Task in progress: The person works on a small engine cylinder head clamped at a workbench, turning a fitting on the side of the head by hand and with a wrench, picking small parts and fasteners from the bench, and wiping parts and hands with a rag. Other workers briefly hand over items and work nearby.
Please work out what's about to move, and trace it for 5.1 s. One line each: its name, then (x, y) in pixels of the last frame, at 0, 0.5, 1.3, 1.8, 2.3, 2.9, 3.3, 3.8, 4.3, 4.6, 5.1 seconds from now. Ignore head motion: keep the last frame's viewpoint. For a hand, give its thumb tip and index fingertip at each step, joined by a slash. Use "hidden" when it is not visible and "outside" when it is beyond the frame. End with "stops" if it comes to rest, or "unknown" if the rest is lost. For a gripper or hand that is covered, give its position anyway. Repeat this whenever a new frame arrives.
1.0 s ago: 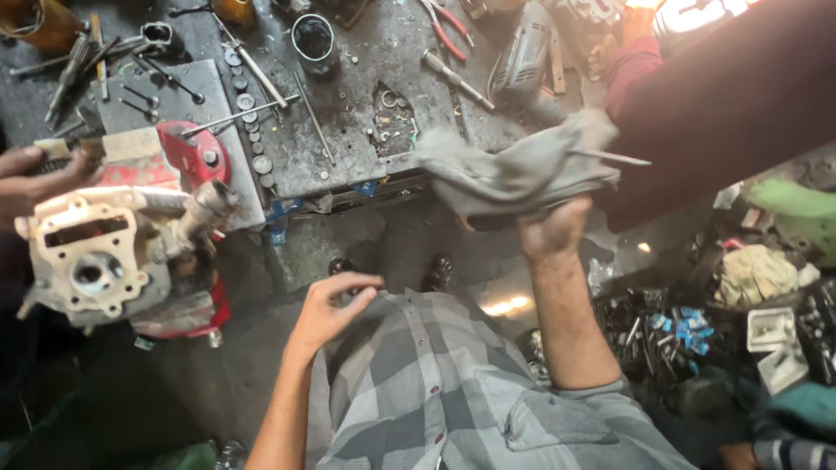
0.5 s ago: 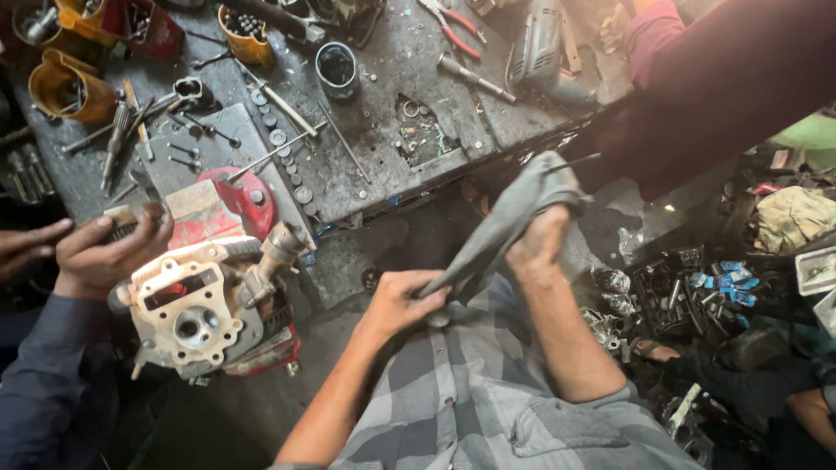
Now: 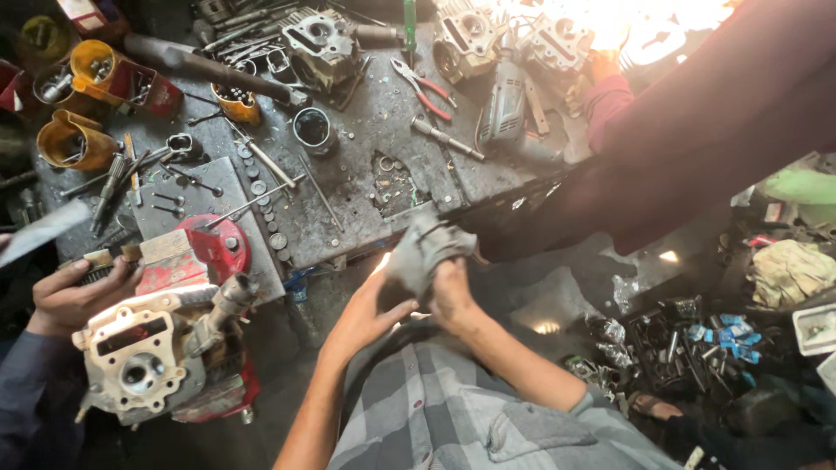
grey cloth rag: (426, 251) (489, 191) (444, 211) (436, 209) (418, 203) (416, 197) (388, 214) (453, 198) (392, 259) (369, 302) (358, 282)
small steel engine valve: hidden hidden hidden (441, 228) (437, 205) (421, 209) (415, 223) hidden hidden hidden hidden
left hand: (408, 306)/(395, 271) (422, 292)/(412, 272) (438, 228)/(436, 227) (437, 253)/(441, 252) (453, 233)/(448, 234) (441, 235)/(433, 238) (427, 254)/(444, 245) (189, 229)/(172, 219) (186, 227)/(164, 202) (379, 320)/(362, 297) (388, 308)/(370, 284)
right hand: (446, 230)/(433, 220) (493, 194)/(484, 182) (431, 239)/(430, 226) (457, 193)/(426, 191) (436, 240)/(430, 229) (456, 212)/(431, 210) (436, 217)/(436, 221) (477, 166)/(452, 162) (417, 240)/(404, 244) (403, 284)/(387, 283) (350, 298)/(318, 293)

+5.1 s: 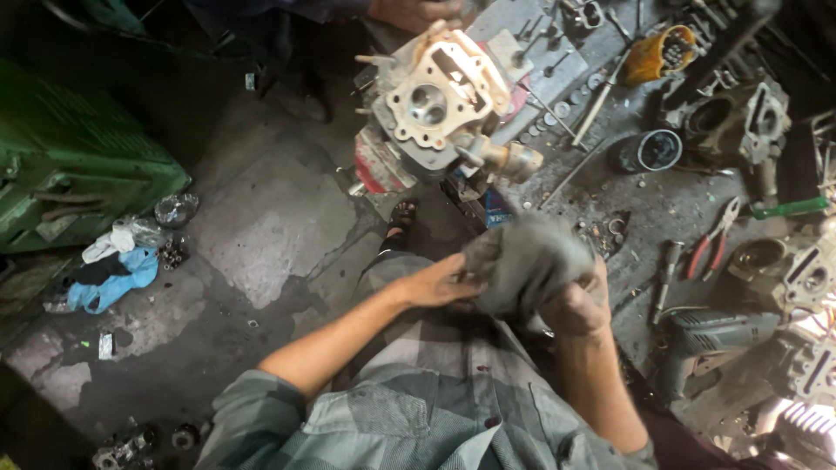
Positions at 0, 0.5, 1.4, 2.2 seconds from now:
grey cloth rag: (525, 265) (473, 224) (479, 199) (463, 216)
left hand: (483, 288)/(496, 260) (482, 235)/(508, 235) (491, 229)/(512, 214) (456, 225)/(466, 204)
right hand: (553, 289)/(541, 252) (467, 164)/(435, 117) (491, 157)/(469, 126) (463, 153)/(465, 134)

